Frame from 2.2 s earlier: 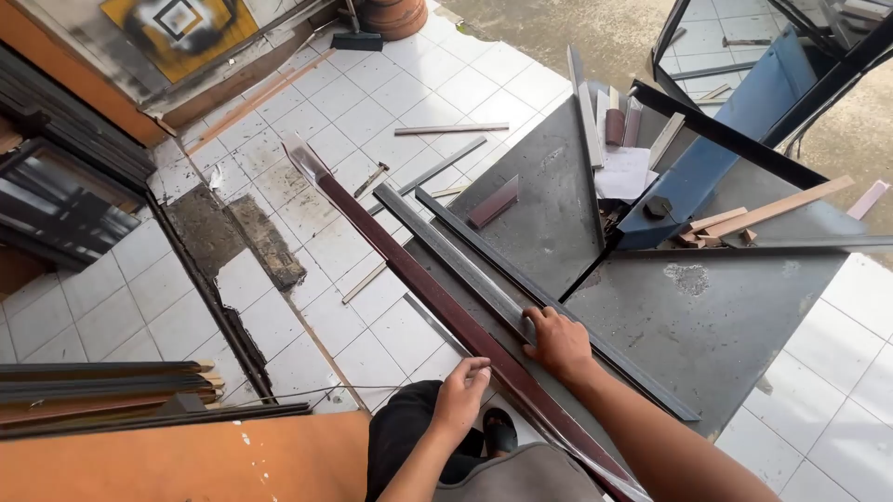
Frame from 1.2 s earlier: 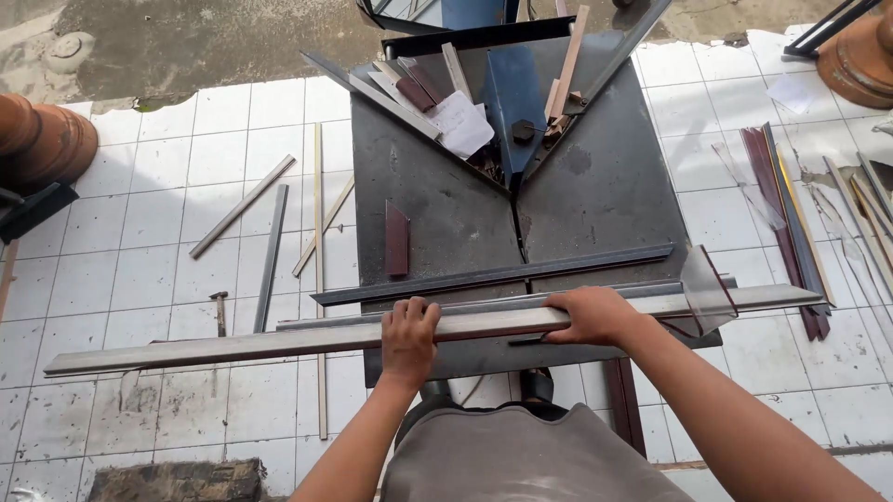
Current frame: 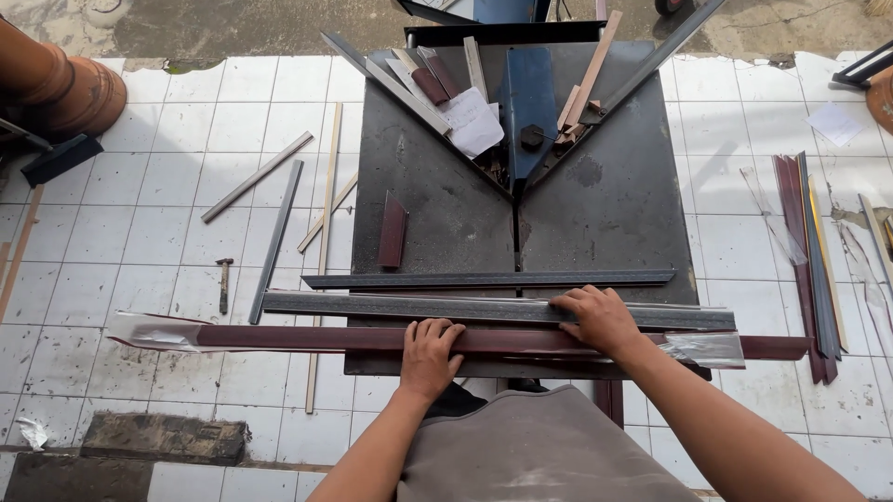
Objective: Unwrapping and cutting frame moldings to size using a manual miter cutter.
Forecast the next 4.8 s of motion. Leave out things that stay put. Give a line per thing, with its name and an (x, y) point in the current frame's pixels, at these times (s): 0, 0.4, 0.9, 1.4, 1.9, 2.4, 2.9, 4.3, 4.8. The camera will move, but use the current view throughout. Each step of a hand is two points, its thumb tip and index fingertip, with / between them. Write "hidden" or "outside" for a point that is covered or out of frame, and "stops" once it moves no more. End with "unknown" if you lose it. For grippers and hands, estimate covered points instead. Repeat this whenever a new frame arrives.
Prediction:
long maroon frame molding: (467, 342) (458, 341) (459, 342) (474, 333) (474, 333) (474, 333) (219, 334) (250, 332) (213, 328)
medium maroon frame molding: (500, 310) (501, 310) (517, 310) (495, 313) (395, 316) (169, 310) (195, 305) (153, 297) (155, 304)
clear plastic wrap: (426, 340) (424, 340) (432, 342) (446, 349) (446, 349) (167, 315) (200, 307) (248, 332) (238, 337)
left hand: (461, 357)/(461, 328) (451, 355)/(456, 328) (443, 352)/(436, 335) (394, 376)/(387, 366) (228, 384)/(221, 379) (157, 334)/(138, 331) (156, 326)/(110, 325) (170, 330)/(170, 355) (153, 317)/(150, 317)
right hand: (563, 327)/(555, 304) (564, 328)/(558, 298) (570, 325)/(562, 296) (530, 324)/(519, 302) (402, 325)/(390, 305) (188, 300)/(185, 290) (156, 287)/(167, 287) (190, 300)/(208, 299) (185, 305)/(202, 304)

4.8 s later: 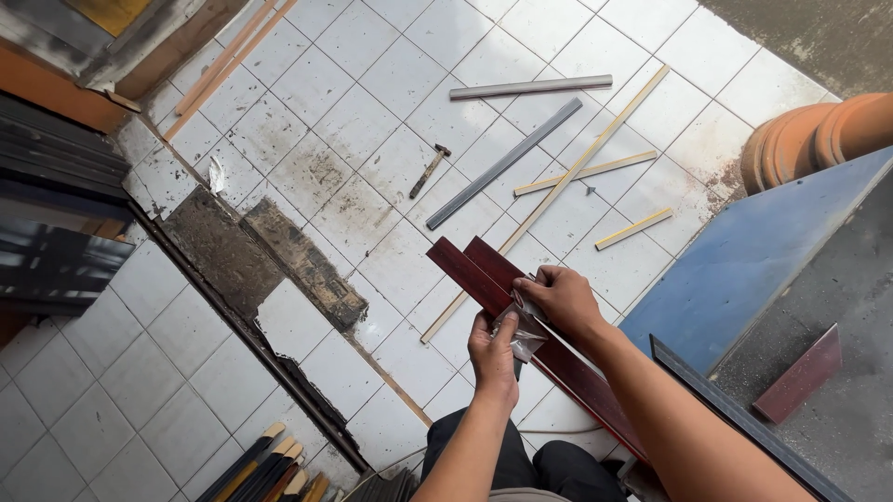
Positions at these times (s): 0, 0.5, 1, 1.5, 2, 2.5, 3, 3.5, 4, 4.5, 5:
long maroon frame molding: (600, 397) (612, 408) outside outside outside outside outside outside outside outside outside
medium maroon frame molding: (505, 271) (536, 296) (739, 470) (750, 469) stops
short maroon molding offcut: (800, 376) (800, 376) (800, 376) (800, 376) (800, 376) (806, 378) outside outside stops
clear plastic wrap: (522, 339) (506, 323) (707, 501) (695, 481) (712, 404) (803, 324) (779, 301) (805, 403) (811, 347) (848, 268) outside
left hand: (525, 311)/(512, 299) (484, 307)/(464, 310) outside outside outside (841, 445)/(812, 380) outside outside outside/(865, 430) outside outside
right hand: (520, 285)/(539, 300) (558, 278)/(556, 279) outside outside outside outside outside outside outside outside outside

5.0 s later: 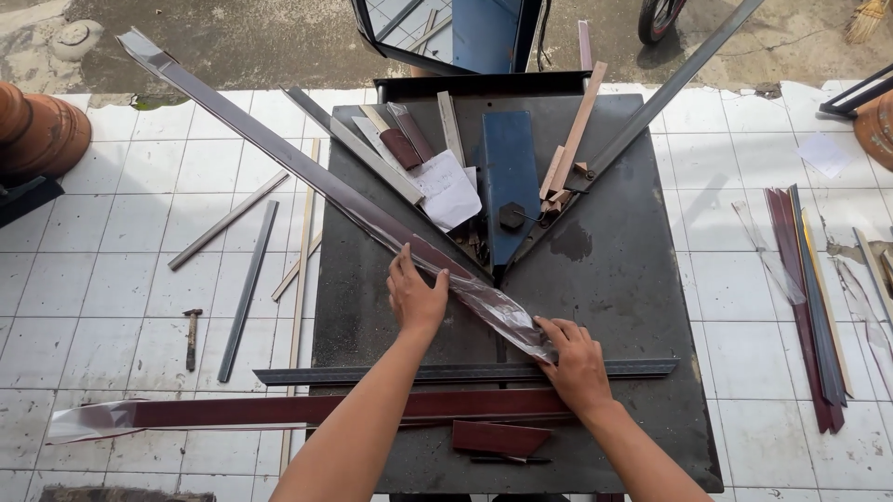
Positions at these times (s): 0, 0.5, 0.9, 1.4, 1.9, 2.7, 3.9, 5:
long maroon frame molding: (356, 206) (357, 208) (362, 209) (360, 212) (359, 210) (358, 209) (390, 201) (388, 204)
clear plastic wrap: (356, 212) (357, 214) (369, 221) (368, 225) (370, 227) (358, 216) (371, 192) (369, 193)
left hand: (444, 273)/(406, 247) (462, 317)/(440, 267) (483, 322)/(489, 303) (518, 335)/(523, 333) (390, 308)/(395, 301) (452, 284)/(413, 250) (461, 281)/(439, 250) (465, 285)/(439, 255)
right hand: (537, 355)/(538, 322) (561, 362)/(553, 328) (562, 364)/(556, 325) (561, 360)/(555, 326) (548, 354)/(548, 333) (525, 352)/(515, 329) (558, 374)/(564, 348) (543, 360)/(545, 328)

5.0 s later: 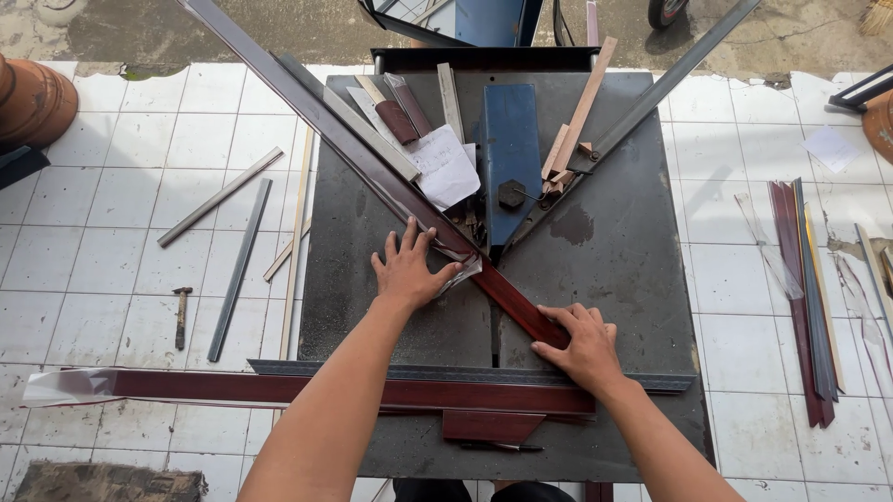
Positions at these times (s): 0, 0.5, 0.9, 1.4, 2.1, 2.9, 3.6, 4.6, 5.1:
long maroon frame molding: (380, 177) (380, 178) (384, 182) (386, 182) (365, 183) (362, 196) (372, 218) (436, 362) (437, 373)
clear plastic wrap: (360, 165) (361, 167) (366, 174) (458, 268) (451, 274) (415, 270) (428, 289) (478, 387) (535, 359)
left hand: (459, 265)/(433, 233) (457, 263)/(432, 235) (463, 269)/(445, 246) (441, 271)/(431, 278) (437, 281)/(431, 281) (381, 279)/(378, 263) (397, 289)/(384, 277) (403, 347)/(389, 352) (455, 369)/(444, 354)
right hand: (537, 345)/(540, 313) (574, 320)/(574, 297) (526, 334)/(533, 309) (526, 333)/(535, 313) (528, 340)/(531, 313) (534, 350)/(541, 321) (554, 362)/(564, 330) (572, 367)/(567, 363) (634, 328)/(632, 323)

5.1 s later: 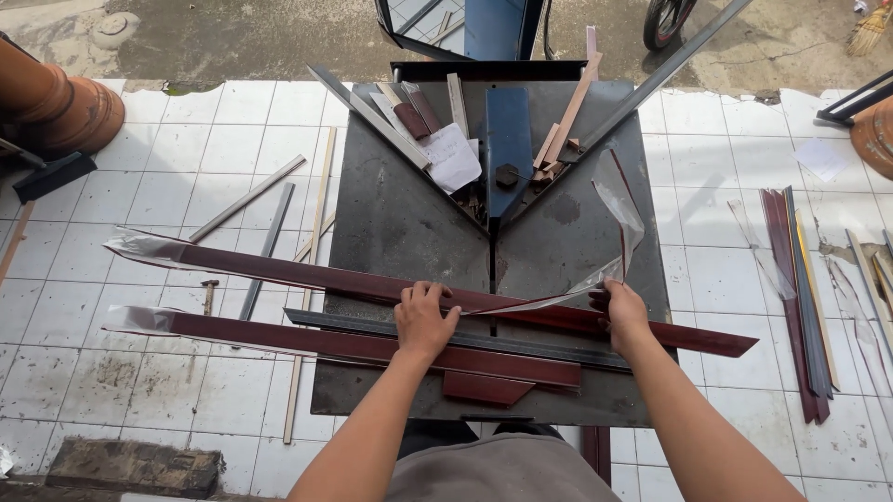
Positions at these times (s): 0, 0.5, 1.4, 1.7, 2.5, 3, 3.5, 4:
clear plastic wrap: (523, 305) (489, 291) (456, 280) (404, 264) (403, 230) (463, 233) (361, 243) (328, 262)
left hand: (455, 310)/(447, 298) (451, 303)/(454, 286) (440, 262)/(440, 260) (379, 288)/(371, 283) (384, 257)/(354, 266) (372, 232)/(393, 254) (250, 191)/(285, 200) (298, 250)/(317, 249)
right hand: (607, 280)/(608, 281) (617, 291)/(601, 285) (464, 283)/(463, 261) (420, 251)/(412, 240) (437, 200)/(433, 209) (568, 189)/(560, 185) (308, 267)/(312, 259) (336, 286)/(345, 293)

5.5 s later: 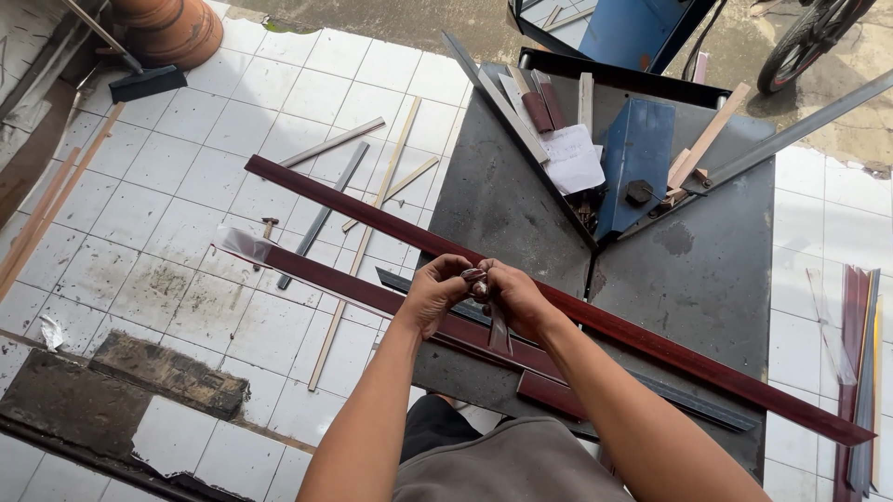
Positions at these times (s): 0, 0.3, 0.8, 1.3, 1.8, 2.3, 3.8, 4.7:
long maroon frame molding: (544, 294) (544, 294) (544, 294) (544, 294) (540, 295) (515, 273) (562, 187) (566, 201)
dark gray frame molding: (537, 342) (537, 342) (537, 342) (537, 342) (537, 342) (537, 342) (537, 342) (598, 357)
clear plastic wrap: (484, 287) (484, 280) (423, 254) (348, 297) (271, 342) stops
left hand: (474, 287)/(473, 265) (466, 275)/(473, 257) (319, 251)/(316, 261) (304, 287)/(305, 288) (492, 279)/(505, 284) (560, 292)/(531, 295) (563, 212)/(533, 186) (540, 338)/(536, 326)
right hand: (483, 287)/(478, 270) (482, 275)/(476, 259) (494, 270)/(496, 262) (420, 277)/(427, 258) (634, 357)/(642, 330) (641, 340)/(656, 322) (629, 328)/(649, 313) (598, 376)/(597, 355)

